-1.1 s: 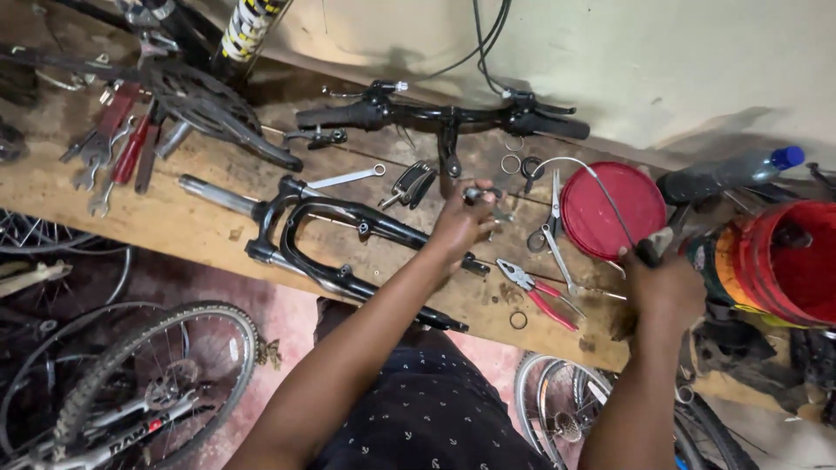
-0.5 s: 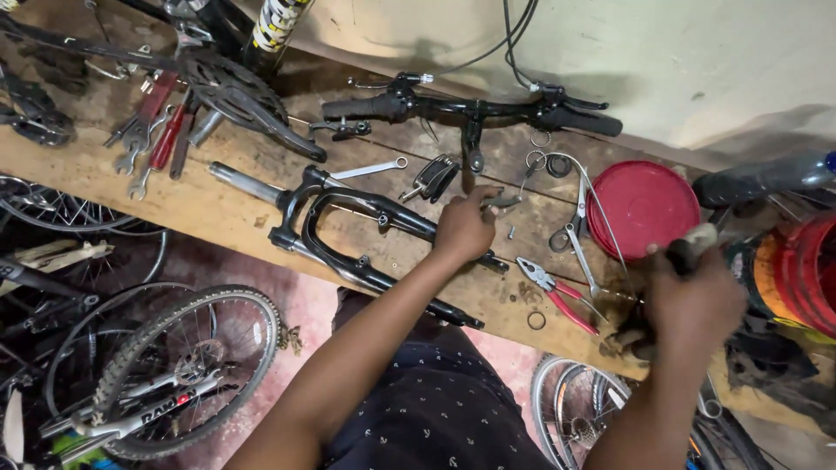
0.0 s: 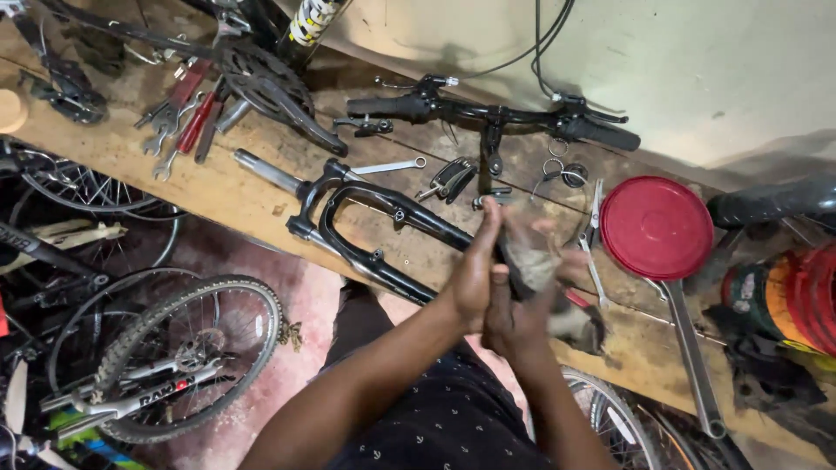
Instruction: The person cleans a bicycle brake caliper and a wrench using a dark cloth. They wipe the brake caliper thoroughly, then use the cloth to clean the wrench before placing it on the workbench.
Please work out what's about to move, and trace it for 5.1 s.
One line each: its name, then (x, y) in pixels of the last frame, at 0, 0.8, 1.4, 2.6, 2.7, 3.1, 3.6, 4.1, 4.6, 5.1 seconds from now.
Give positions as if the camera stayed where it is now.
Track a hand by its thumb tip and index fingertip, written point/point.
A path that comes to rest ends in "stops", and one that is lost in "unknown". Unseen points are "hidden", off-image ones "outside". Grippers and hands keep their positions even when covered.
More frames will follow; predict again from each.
dark cloth: (542, 281) (359, 267) (323, 270) (436, 256) (433, 257) (428, 274) (448, 320) (450, 326) (469, 342) (423, 318)
hooked silver cable housing: (582, 245) (492, 256) hidden (589, 233) (589, 234) (577, 232) (581, 237) (614, 253) stops
red-handled pliers: (577, 300) (577, 300) (577, 300) (577, 300) (577, 300) (577, 300) (577, 300) (577, 300) (546, 272) (587, 281)
left hand: (505, 189)/(554, 202) (315, 177)/(352, 212) (245, 171)/(291, 194) (526, 287)/(530, 276) (505, 301)/(509, 287) (490, 312)/(484, 302) (490, 308)/(489, 317) (496, 315)/(495, 320) (515, 322)/(499, 328) (449, 275)/(436, 292)
right hand: (490, 255)/(509, 217) (400, 286)/(430, 230) (500, 290)/(490, 283) (571, 268)/(553, 262) (576, 263)/(555, 256) (564, 248)/(557, 249) (563, 258)/(557, 256) (584, 294)/(564, 263) (491, 315)/(501, 312) (603, 318)/(597, 307)

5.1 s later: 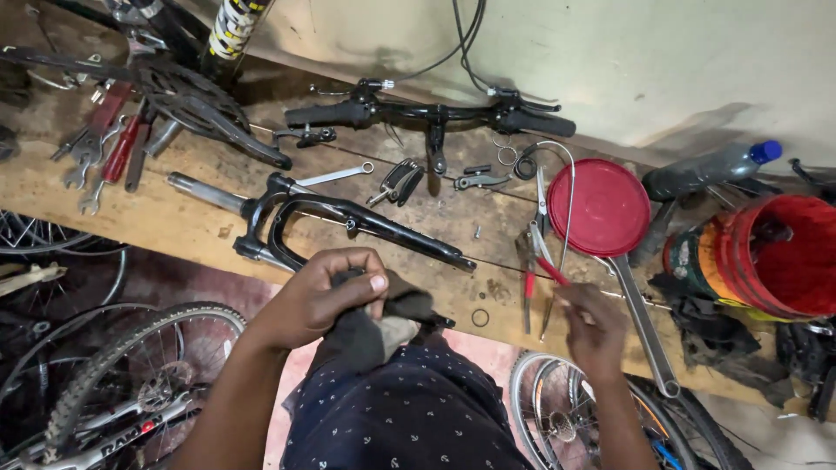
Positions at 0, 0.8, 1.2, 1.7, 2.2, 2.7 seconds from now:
dark cloth: (372, 326) (462, 278) (495, 280) (431, 249) (389, 216) (390, 267)
red-handled pliers: (537, 265) (584, 276) stops
left hand: (393, 280)/(384, 298) (470, 251)/(480, 216) (496, 261)/(506, 210) (401, 214)/(390, 215) (321, 148)/(297, 116) (311, 140)/(282, 112)
right hand: (558, 298)/(551, 288) (613, 296)/(620, 295) (543, 280)/(533, 258) (503, 216)/(485, 224) (423, 223)/(412, 186) (386, 259)/(397, 251)

